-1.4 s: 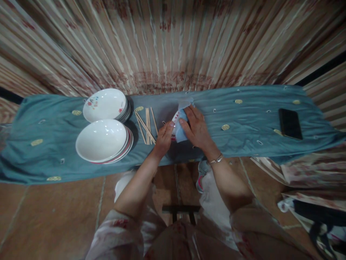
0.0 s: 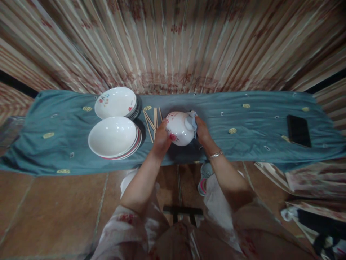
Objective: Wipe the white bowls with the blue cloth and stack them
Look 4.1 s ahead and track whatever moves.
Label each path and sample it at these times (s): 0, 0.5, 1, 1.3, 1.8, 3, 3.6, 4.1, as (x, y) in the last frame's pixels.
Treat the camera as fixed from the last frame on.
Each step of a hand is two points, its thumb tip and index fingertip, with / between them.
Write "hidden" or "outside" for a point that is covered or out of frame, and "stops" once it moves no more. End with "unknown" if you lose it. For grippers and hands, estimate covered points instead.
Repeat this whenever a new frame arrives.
white bowl with red floral pattern: (179, 129) (176, 126) (172, 122) (173, 123) (174, 123) (196, 128) (199, 127) (199, 127)
light blue cloth: (193, 122) (192, 128) (184, 130) (186, 124) (183, 122) (201, 119) (211, 119) (213, 122)
left hand: (166, 118)/(172, 117) (163, 115)/(168, 114) (158, 116)/(164, 110) (162, 116)/(168, 111) (166, 116)/(173, 111) (197, 124)/(199, 133) (195, 129)/(199, 130) (188, 128)/(187, 123)
right hand: (195, 113)/(188, 119) (194, 120)/(190, 120) (181, 135)/(186, 126) (179, 138)/(183, 126) (178, 138)/(178, 126) (202, 123)/(204, 108) (211, 123)/(213, 113) (215, 124)/(210, 125)

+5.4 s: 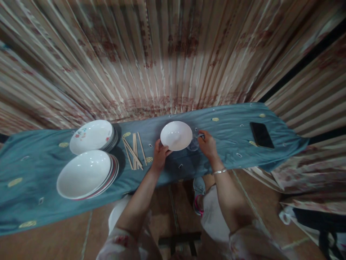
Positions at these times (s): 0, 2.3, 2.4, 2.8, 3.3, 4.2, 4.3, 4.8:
white bowl with red floral pattern: (176, 136) (192, 117) stops
light blue cloth: (194, 143) (190, 135) (190, 135) (170, 147) (129, 176) (119, 188) (117, 189) (111, 194)
left hand: (169, 146)/(163, 139) (187, 125)/(180, 118) (185, 128)/(179, 121) (165, 150)/(161, 140) (92, 166)/(72, 150) (74, 172)/(63, 166) (74, 173)/(61, 166) (73, 172)/(57, 165)
right hand: (199, 137)/(196, 134) (195, 124)/(194, 128) (195, 124)/(192, 129) (169, 135)/(170, 140) (127, 164)/(122, 154) (116, 172)/(109, 159) (113, 173)/(109, 159) (110, 175)/(107, 155)

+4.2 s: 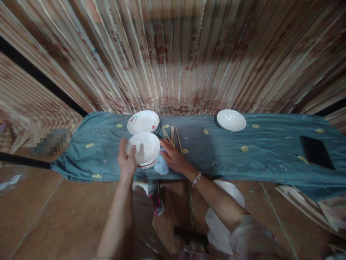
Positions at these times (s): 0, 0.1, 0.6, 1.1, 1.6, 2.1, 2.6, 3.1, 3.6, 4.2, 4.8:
white bowl with red floral pattern: (143, 148) (143, 147) (144, 146) (171, 137) (195, 138) (202, 143) (202, 142) (205, 141) (207, 142) stops
light blue cloth: (162, 165) (161, 165) (158, 167) (179, 159) (202, 157) (223, 133) (207, 140) (204, 145) (200, 141) (207, 131) (212, 134)
left hand: (135, 143)/(124, 138) (135, 144)/(123, 138) (136, 143)/(123, 136) (163, 142)/(151, 128) (191, 145)/(188, 139) (198, 149)/(192, 141) (199, 144)/(193, 138) (200, 143)/(196, 138) (200, 143)/(195, 138) (204, 145)/(197, 137) (205, 146)/(200, 137)
right hand: (161, 152)/(156, 141) (160, 152)/(156, 140) (160, 152)/(158, 136) (184, 140)/(183, 127) (207, 140)/(204, 131) (228, 132)/(226, 124) (207, 142)/(205, 134) (204, 150)/(200, 148) (200, 144)/(196, 139) (203, 134)/(201, 131) (208, 139)/(204, 135)

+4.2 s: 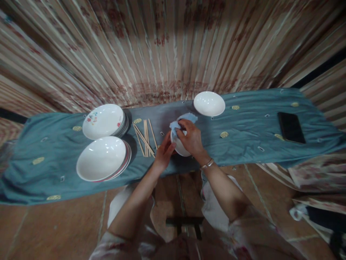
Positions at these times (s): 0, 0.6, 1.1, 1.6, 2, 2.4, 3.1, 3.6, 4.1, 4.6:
light blue cloth: (181, 123) (189, 125) (188, 129) (185, 138) (186, 148) (183, 152) (180, 145) (181, 138) (183, 134) (192, 126)
left hand: (177, 142)/(172, 131) (178, 143)/(175, 131) (179, 143)/(174, 131) (179, 142)/(175, 131) (178, 141)/(174, 131) (177, 141)/(175, 132) (178, 142)/(177, 132) (186, 153)/(176, 132) stops
right hand: (177, 128)/(175, 124) (184, 132)/(181, 127) (189, 139)/(184, 139) (188, 150)/(182, 147) (183, 155)/(177, 150) (178, 153)/(176, 150) (175, 140)/(176, 141) (179, 131)/(180, 134) (181, 131)/(181, 127) (185, 135)/(181, 130)

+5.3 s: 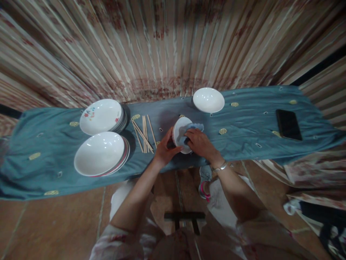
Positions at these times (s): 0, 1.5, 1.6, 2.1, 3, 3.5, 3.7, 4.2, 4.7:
light blue cloth: (190, 131) (180, 134) (180, 134) (183, 133) (184, 140) (182, 137) (181, 134) (184, 121) (188, 123)
right hand: (189, 140)/(183, 138) (180, 137)/(173, 130) (180, 136)/(174, 129) (182, 135)/(177, 129) (183, 143)/(177, 139) (179, 139)/(176, 137) (178, 131)/(179, 131) (183, 118)/(185, 120) (190, 121)/(190, 121)

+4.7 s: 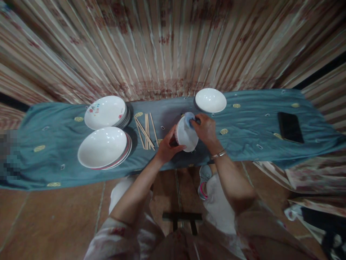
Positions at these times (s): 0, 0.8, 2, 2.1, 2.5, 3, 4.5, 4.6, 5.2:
light blue cloth: (190, 121) (192, 132) (192, 151) (191, 151) (189, 150) (186, 143) (197, 129) (197, 130) (194, 140)
right hand: (191, 119)/(192, 120) (197, 133)/(194, 133) (189, 151)/(189, 150) (189, 151)/(188, 150) (187, 150)/(188, 150) (182, 141)/(180, 140) (196, 137)/(190, 135) (196, 140)/(190, 138) (194, 147)/(187, 146)

